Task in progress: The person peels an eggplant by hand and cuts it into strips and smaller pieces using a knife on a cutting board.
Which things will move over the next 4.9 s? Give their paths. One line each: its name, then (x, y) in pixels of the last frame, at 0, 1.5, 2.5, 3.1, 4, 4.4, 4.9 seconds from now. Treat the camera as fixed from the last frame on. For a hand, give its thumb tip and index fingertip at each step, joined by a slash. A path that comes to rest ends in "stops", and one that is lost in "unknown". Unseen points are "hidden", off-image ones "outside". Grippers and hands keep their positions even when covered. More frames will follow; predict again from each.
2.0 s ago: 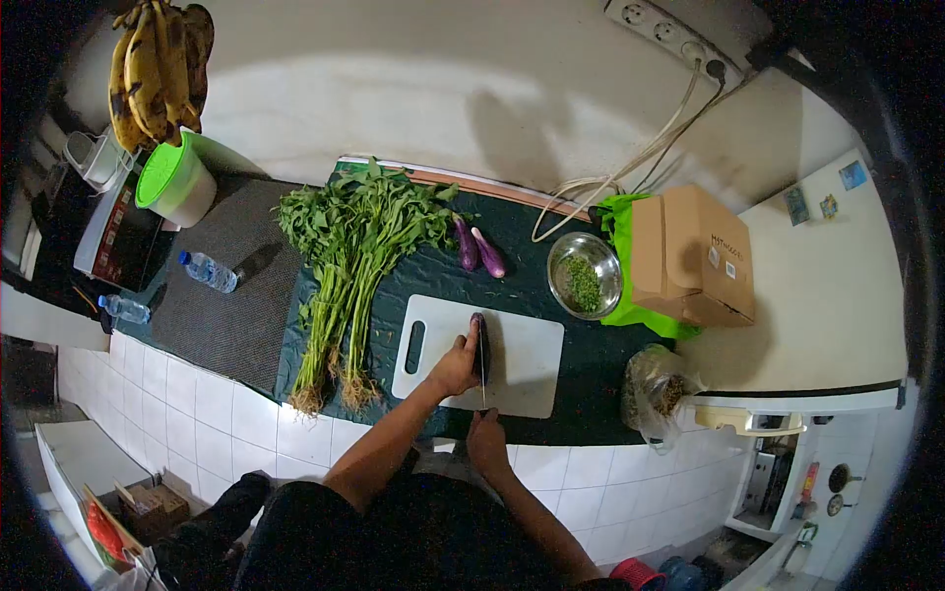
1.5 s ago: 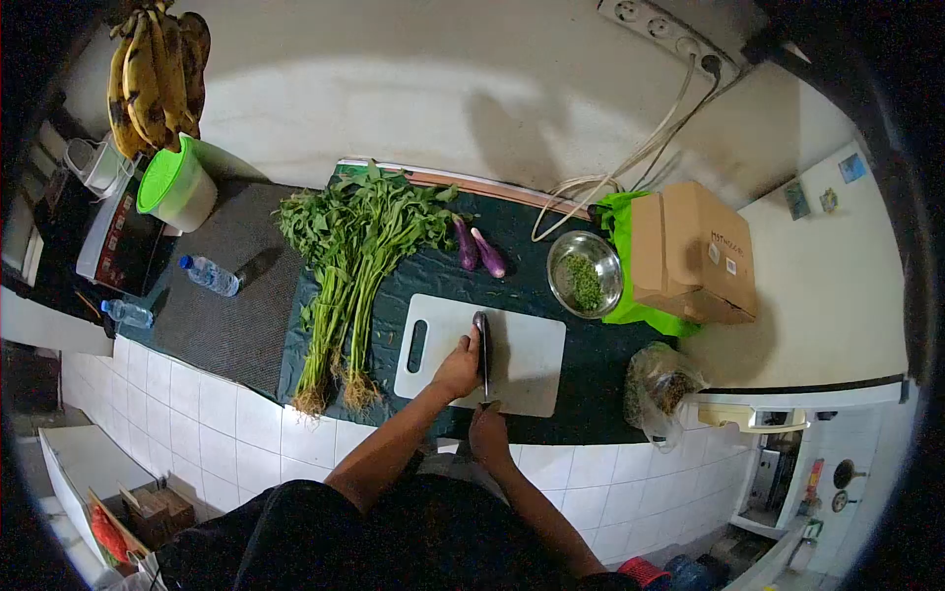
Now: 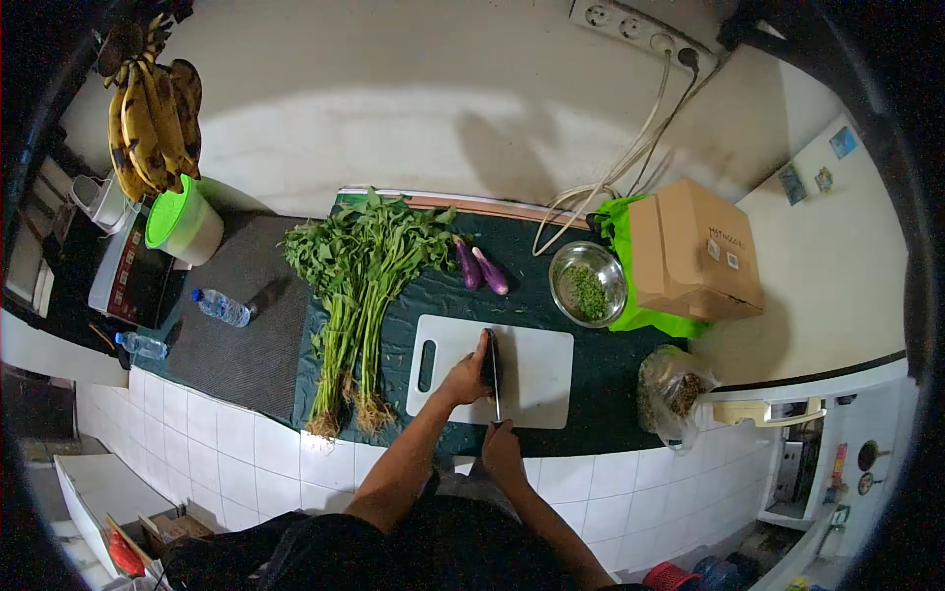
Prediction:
kitchen knife with black handle: (496, 390) (496, 392) (567, 355) (545, 372) (548, 416) (577, 423) (546, 435)
long purple eggplant: (489, 362) (488, 359) (544, 349) (513, 369) (521, 433) (534, 415) (521, 400)
left hand: (490, 392)/(482, 329) (491, 389)/(480, 326) (546, 362)/(549, 340) (519, 388)/(525, 350) (525, 445)/(538, 409) (494, 410)/(529, 350) (504, 392)/(526, 357)
right hand: (489, 424)/(501, 428) (489, 427)/(502, 430) (555, 423)/(565, 414) (539, 464)/(553, 446) (527, 507)/(555, 441) (540, 498)/(573, 442) (540, 516)/(559, 449)

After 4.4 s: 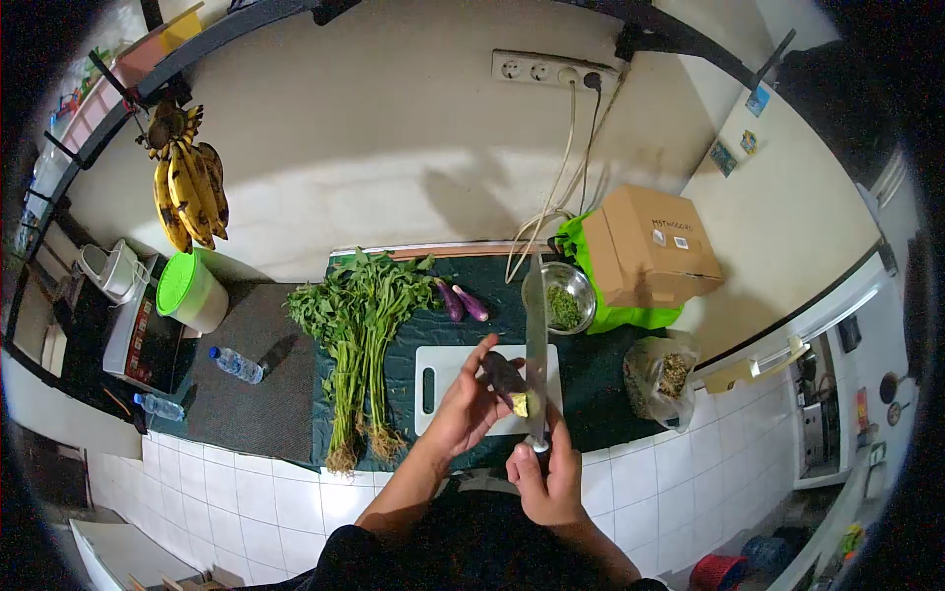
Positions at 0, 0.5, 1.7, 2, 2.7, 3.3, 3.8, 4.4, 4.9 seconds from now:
kitchen knife with black handle: (536, 375) (513, 388) (503, 389) (508, 382) (502, 395) (510, 380) (513, 366) (488, 363) (520, 378)
long purple eggplant: (505, 381) (492, 369) (490, 389) (498, 399) (491, 406) (511, 411) (520, 414) (496, 403) (517, 408)
left hand: (468, 372)/(496, 337) (475, 360)/(492, 339) (469, 379)/(484, 344) (481, 390)/(497, 357) (462, 379)/(473, 350) (481, 383)/(495, 362) (494, 386)/(508, 368) (510, 424)/(488, 366) (526, 421)/(507, 375)
right hand: (520, 442)/(539, 394) (522, 454)/(529, 402) (508, 449)/(501, 426) (514, 442)/(525, 402) (502, 469)/(500, 446) (514, 453)/(513, 460) (516, 459)/(513, 449) (507, 432)/(524, 388) (505, 432)/(533, 385)

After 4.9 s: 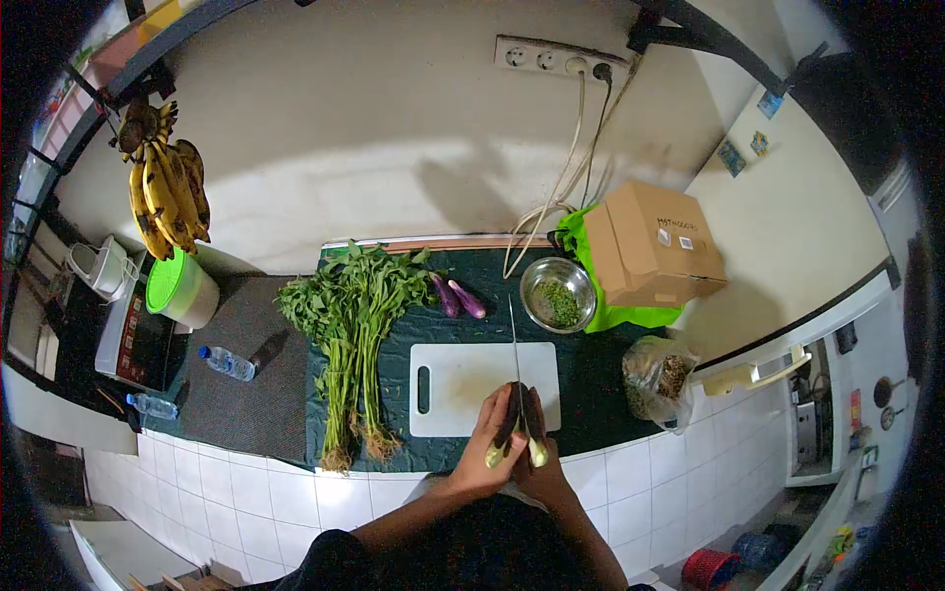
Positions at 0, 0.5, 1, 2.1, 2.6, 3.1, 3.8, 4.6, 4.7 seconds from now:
kitchen knife with black handle: (520, 387) (512, 378) (530, 385) (538, 373) (544, 371) (523, 373) (591, 381) (500, 375) (498, 375)
long purple eggplant: (517, 420) (512, 420) (511, 428) (510, 417) (511, 410) (491, 401) (423, 395) (464, 389) (462, 389)
left hand: (527, 436)/(507, 385) (542, 463)/(511, 384) (530, 449)/(521, 399) (521, 433)/(523, 390) (518, 427)/(523, 389) (495, 416)/(503, 392) (426, 411)/(437, 395) (479, 400)/(474, 397) (476, 400)/(472, 395)
right hand: (504, 443)/(534, 394) (506, 437)/(542, 386) (521, 440)/(554, 380) (517, 421)/(541, 380) (518, 425)/(536, 388) (511, 419)/(527, 385) (573, 410)/(591, 384) (480, 420)/(509, 373) (479, 416)/(507, 372)

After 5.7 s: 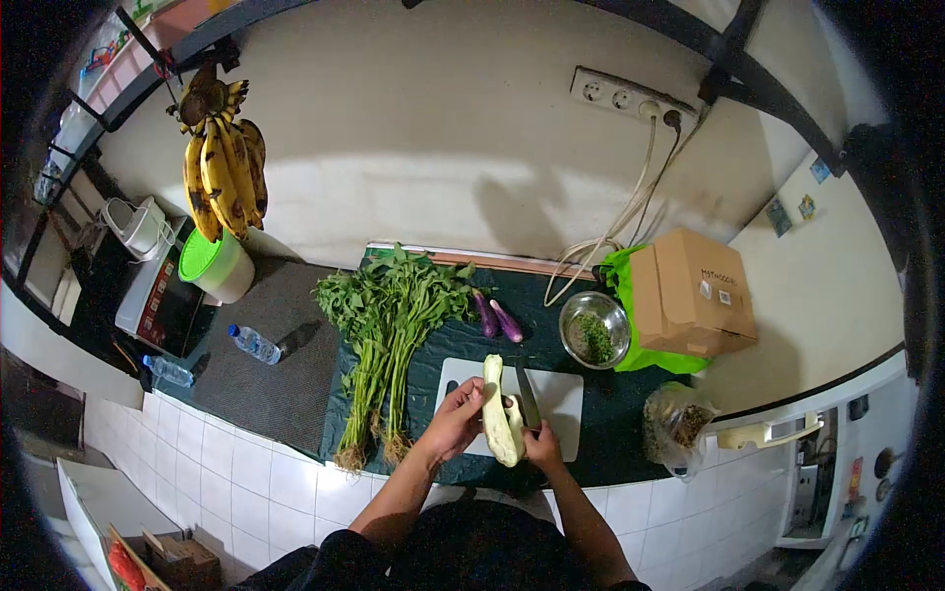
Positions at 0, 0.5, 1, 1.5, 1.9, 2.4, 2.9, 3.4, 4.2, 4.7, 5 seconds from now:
kitchen knife with black handle: (532, 414) (551, 417) (542, 394) (532, 390) (519, 388) (528, 393) (533, 389) (540, 396) (535, 405) (527, 408) (527, 408)
long purple eggplant: (498, 412) (492, 383) (502, 383) (512, 397) (515, 396) (517, 396) (522, 398) (527, 402) (523, 412) (517, 418) (519, 418)
left hand: (478, 388)/(495, 389) (469, 362)/(499, 368) (484, 378)/(498, 363) (505, 406)/(507, 379) (508, 413)/(510, 381) (512, 409)/(511, 383) (516, 406)/(514, 385) (520, 408)/(519, 390) (513, 416)/(513, 398) (509, 425)/(506, 410) (511, 424)/(507, 408)
right hand: (525, 428)/(531, 424) (548, 431)/(541, 435) (548, 427)/(541, 400) (549, 441)/(537, 399) (525, 448)/(528, 401) (537, 445)/(527, 406) (544, 445)/(531, 411) (550, 452)/(548, 410) (547, 463)/(541, 420) (539, 469)/(540, 422) (540, 469)/(541, 421)

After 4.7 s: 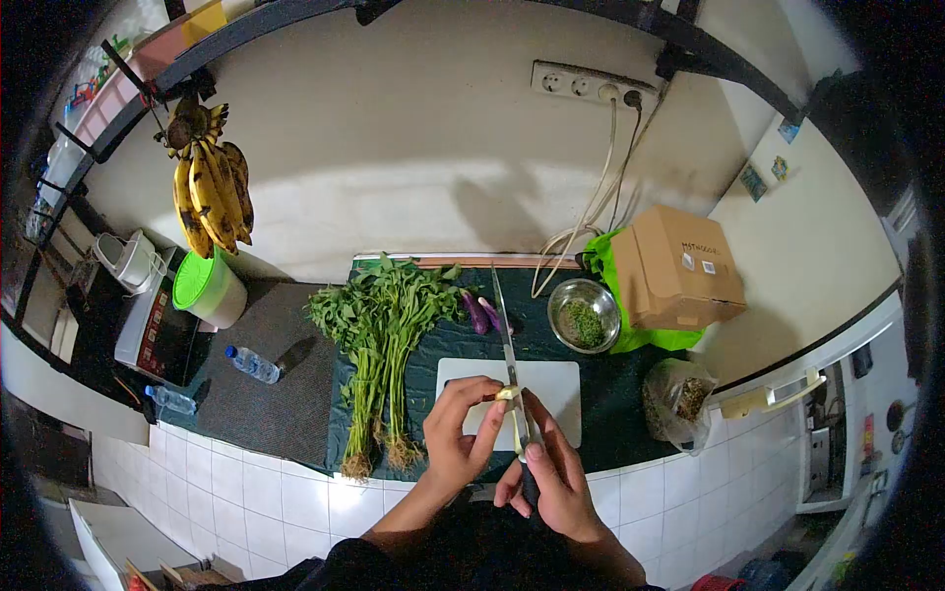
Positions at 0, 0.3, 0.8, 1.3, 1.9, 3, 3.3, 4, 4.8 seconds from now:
kitchen knife with black handle: (514, 384) (514, 384) (519, 382) (519, 382) (525, 384) (518, 388) (525, 389) (546, 403) (517, 403)
long purple eggplant: (506, 396) (508, 396) (511, 398) (515, 397) (519, 400) (515, 406) (520, 405) (517, 421) (507, 418)
left hand: (499, 404)/(495, 389) (501, 403)/(495, 387) (506, 405)/(502, 389) (508, 407)/(504, 390) (511, 411)/(509, 394) (510, 419)/(508, 404) (517, 420)/(516, 405) (500, 414)/(527, 406) (489, 418)/(516, 415)
right hand: (532, 443)/(530, 398) (533, 442)/(530, 397) (537, 441)/(532, 398) (534, 444)/(536, 399) (539, 445)/(536, 399) (525, 444)/(526, 409) (531, 435)/(533, 403) (561, 443)/(548, 414) (531, 455)/(522, 418)

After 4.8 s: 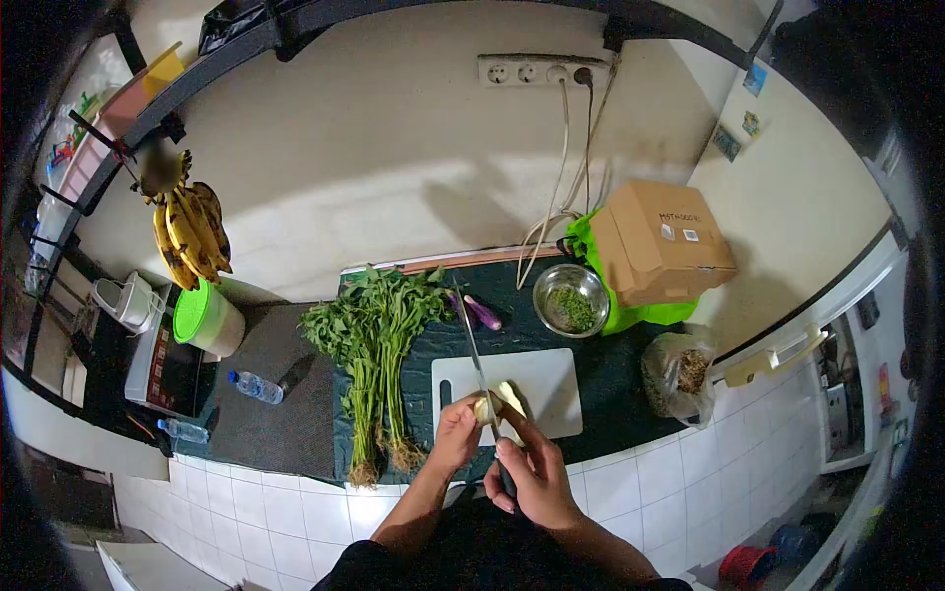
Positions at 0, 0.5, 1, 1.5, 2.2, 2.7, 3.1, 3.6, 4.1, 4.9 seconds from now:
kitchen knife with black handle: (486, 393) (475, 391) (483, 388) (525, 349) (544, 359) (520, 385) (499, 386) (486, 383) stops
long purple eggplant: (486, 409) (476, 406) (485, 399) (515, 362) (535, 363) (505, 372) (494, 375) (487, 371) (491, 370) (495, 370)
left hand: (465, 410)/(497, 405) (454, 411)/(489, 402) (464, 404)/(494, 393) (500, 363)/(515, 353) (515, 366)/(546, 350) (484, 395)/(520, 384) (469, 399)/(508, 389) (454, 389)/(495, 354) (457, 389)/(490, 348) (468, 395)/(501, 360)
right hand: (502, 443)/(495, 407) (489, 439)/(484, 406) (498, 435)/(495, 401) (544, 381)/(528, 349) (571, 387)/(544, 361) (542, 408)/(521, 380) (523, 418)/(505, 388) (511, 419)/(498, 385) stops

